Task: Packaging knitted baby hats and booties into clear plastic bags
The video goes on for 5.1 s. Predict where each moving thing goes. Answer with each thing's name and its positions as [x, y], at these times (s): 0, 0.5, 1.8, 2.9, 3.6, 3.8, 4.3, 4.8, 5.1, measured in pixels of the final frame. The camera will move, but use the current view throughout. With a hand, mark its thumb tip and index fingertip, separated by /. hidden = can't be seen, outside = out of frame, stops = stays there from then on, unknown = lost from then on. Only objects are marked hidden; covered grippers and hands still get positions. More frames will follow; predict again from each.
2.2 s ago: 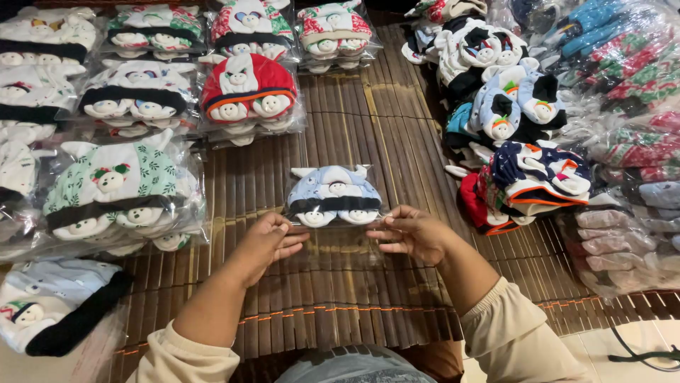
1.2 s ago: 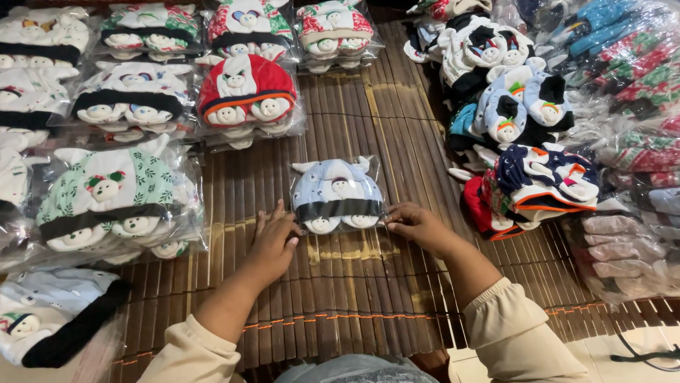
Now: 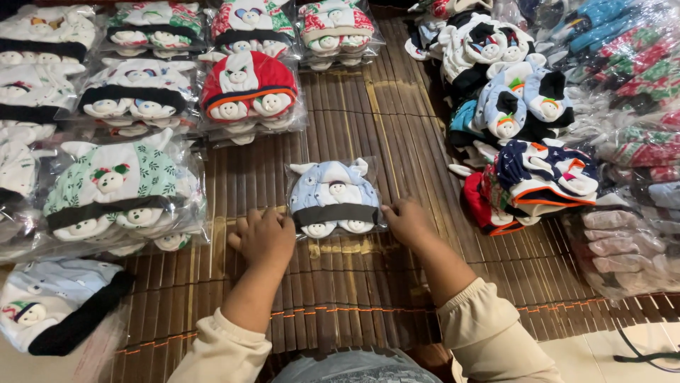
bagged light blue hat and booties set: [335, 199] [335, 203] [331, 198] [331, 200] [334, 202] [336, 202] [335, 210] [336, 218] [340, 231]
left hand: [282, 216]/[278, 222] [288, 196]/[284, 199] [327, 193]/[323, 165] [326, 191]/[322, 164] [325, 190]/[312, 163] [323, 192]/[311, 166] [322, 197]/[310, 167] [278, 233]/[274, 243] [303, 222]/[302, 230]
right hand: [382, 208]/[390, 213] [379, 191]/[386, 195] [333, 191]/[331, 167] [332, 190]/[331, 165] [336, 191]/[342, 165] [340, 194]/[345, 166] [345, 203]/[348, 175] [350, 258]/[338, 227] [360, 266]/[350, 242]

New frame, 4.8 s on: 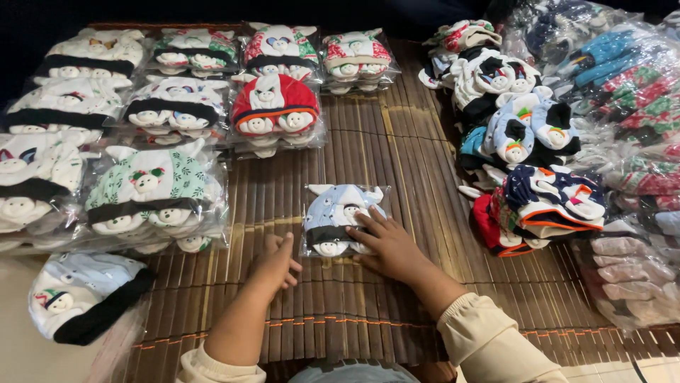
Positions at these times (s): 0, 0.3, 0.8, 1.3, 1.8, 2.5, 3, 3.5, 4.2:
bagged light blue hat and booties set: [343, 220] [347, 232] [357, 222] [374, 201] [391, 76] [361, 54] [351, 44] [348, 44] [365, 45]
left hand: [289, 234]/[284, 244] [313, 225]/[311, 233] [325, 219]/[316, 209] [336, 202]/[331, 193] [329, 205]/[327, 180] [326, 202]/[323, 175] [326, 201]/[322, 175] [328, 204]/[324, 178] [333, 200]/[337, 191]
right hand: [356, 261]/[345, 230] [364, 266]/[356, 243] [414, 234]/[432, 214] [409, 209]/[415, 205] [424, 86]/[424, 80] [393, 45]/[408, 30] [332, 61]/[339, 43] [328, 62]/[333, 42] [575, 163]/[580, 159]

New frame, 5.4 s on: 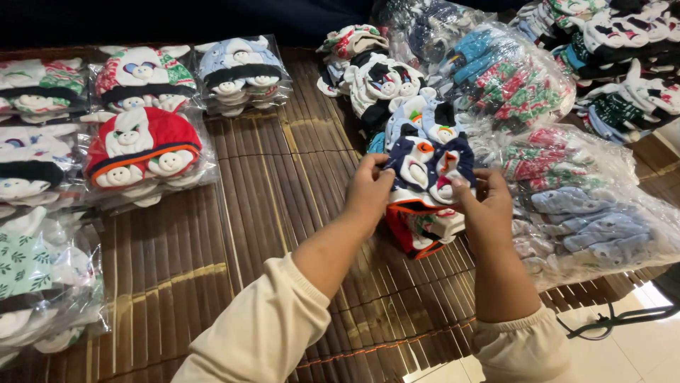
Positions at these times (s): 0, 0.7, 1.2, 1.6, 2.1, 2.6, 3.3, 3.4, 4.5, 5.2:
navy and white baby hat: [427, 174] [269, 255] [259, 258] [259, 258] [259, 258] [259, 258] [270, 251] [265, 233] [263, 246] [263, 243]
navy baby bootie with snowman face: [416, 163] [247, 254] [242, 254] [168, 253] [168, 277] stops
navy baby bootie with snowman face: [450, 173] [276, 255] [258, 263] [317, 224] [291, 244] [291, 244] [291, 244] [291, 244] [322, 233] [271, 250]
left hand: [389, 171]/[390, 161] [221, 282]/[212, 261] [252, 286]/[253, 254] [180, 271]/[165, 240] [229, 291]/[231, 262] [278, 301]/[250, 251] [230, 282]/[242, 238] [219, 237]/[224, 214] [264, 280]/[267, 252] [265, 254]/[271, 239]
right hand: [455, 181]/[468, 171] [303, 262]/[322, 232] [288, 287]/[279, 264] [346, 225]/[346, 217] [307, 279]/[289, 254] [285, 284]/[276, 271] [319, 254]/[297, 231] [313, 221]/[295, 206] [329, 261]/[318, 232] [304, 267]/[295, 244]

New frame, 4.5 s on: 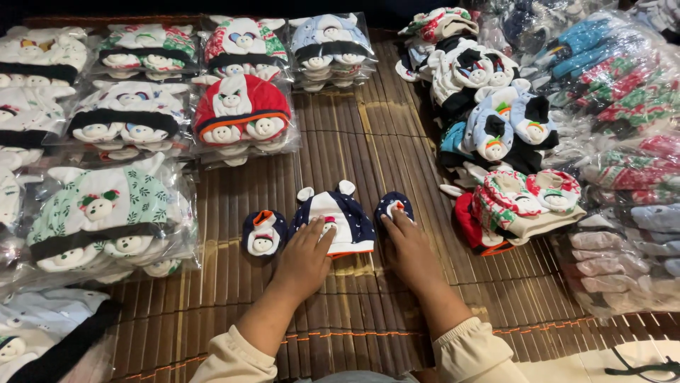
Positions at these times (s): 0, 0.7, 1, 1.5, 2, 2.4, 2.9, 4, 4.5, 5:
navy baby bootie with snowman face: [265, 233] [265, 233] [265, 233] [265, 233] [265, 233] [265, 233] [265, 233] [261, 222] [310, 208] [361, 228]
navy baby bootie with snowman face: [395, 214] [361, 219] [335, 241] [355, 238] [357, 242] [355, 255] stops
left hand: [328, 252]/[335, 227] [332, 229]/[340, 215] [324, 224]/[331, 210] [340, 228]/[346, 214] [338, 236]/[347, 224] [332, 239]/[344, 224] [316, 254]/[333, 232] [322, 242]/[311, 223] [319, 259]/[325, 247] [321, 248]/[318, 241]
right hand: [389, 246]/[381, 216] [375, 243]/[371, 220] [335, 275]/[324, 258] [343, 260]/[335, 248] [353, 258]/[342, 240] [360, 270]/[352, 259] [373, 253]/[365, 242] [252, 250]/[248, 220] [325, 208]/[323, 194] [369, 241]/[370, 221]

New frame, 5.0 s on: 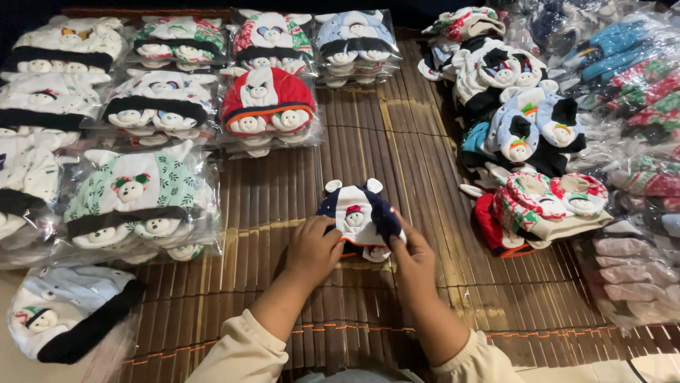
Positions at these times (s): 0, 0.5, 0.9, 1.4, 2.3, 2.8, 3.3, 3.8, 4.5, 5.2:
navy baby bootie with snowman face: [388, 223] [345, 238] [346, 240] [342, 248] [339, 252] stops
left hand: [344, 242]/[341, 235] [331, 229]/[333, 226] [336, 234]/[338, 221] [333, 246]/[338, 232] [328, 245]/[337, 233] [329, 251]/[316, 232] [327, 244]/[330, 230] [330, 251]/[330, 244] [351, 226]/[343, 193] [327, 248]/[313, 215]
right hand: [393, 237]/[395, 217] [343, 267]/[337, 246] [342, 260]/[334, 240] [330, 268]/[331, 256] [345, 269]/[336, 252] [390, 250]/[391, 237] [392, 242]/[398, 239] [392, 254]/[395, 246] [357, 223]/[354, 199] [359, 225]/[356, 202]

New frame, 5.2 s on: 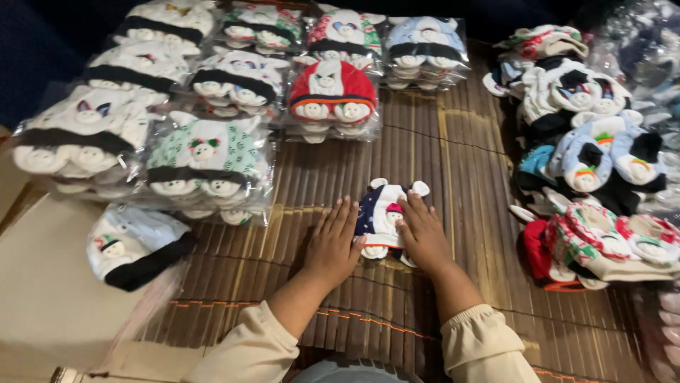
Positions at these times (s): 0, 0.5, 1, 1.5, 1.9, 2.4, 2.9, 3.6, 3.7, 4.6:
navy and white baby hat: [390, 217] [390, 217] [390, 217] [390, 217] [390, 217] [390, 217] [390, 217] [390, 215] [391, 214] [446, 237]
navy baby bootie with snowman face: [374, 251] [374, 251] [374, 251] [374, 251] [374, 251] [374, 251] [372, 250] [368, 249] [369, 249] [449, 278]
navy baby bootie with snowman face: [409, 259] [409, 259] [409, 259] [409, 259] [409, 259] [409, 259] [409, 259] [410, 255] [411, 256] [487, 267]
clear plastic bag: hidden [47, 292] [27, 294] [20, 296] [43, 290] [181, 287] [280, 289] [292, 283] [291, 286] [347, 276]
left hand: [364, 237]/[357, 203] [143, 315]/[133, 306] [139, 305]/[133, 296] [148, 307]/[139, 292] [170, 290]/[132, 271] [180, 285]/[140, 274] [294, 273]/[279, 243] [331, 277]/[322, 235] [331, 284]/[325, 239] [395, 276]/[390, 239]
right hand: [398, 223]/[399, 200] [402, 227]/[402, 206] [310, 254]/[303, 228] [172, 281]/[157, 280] [187, 276]/[176, 281] [277, 257]/[267, 266] [361, 252]/[359, 259] [416, 230]/[436, 237] [416, 230]/[434, 234] [487, 239]/[489, 222]

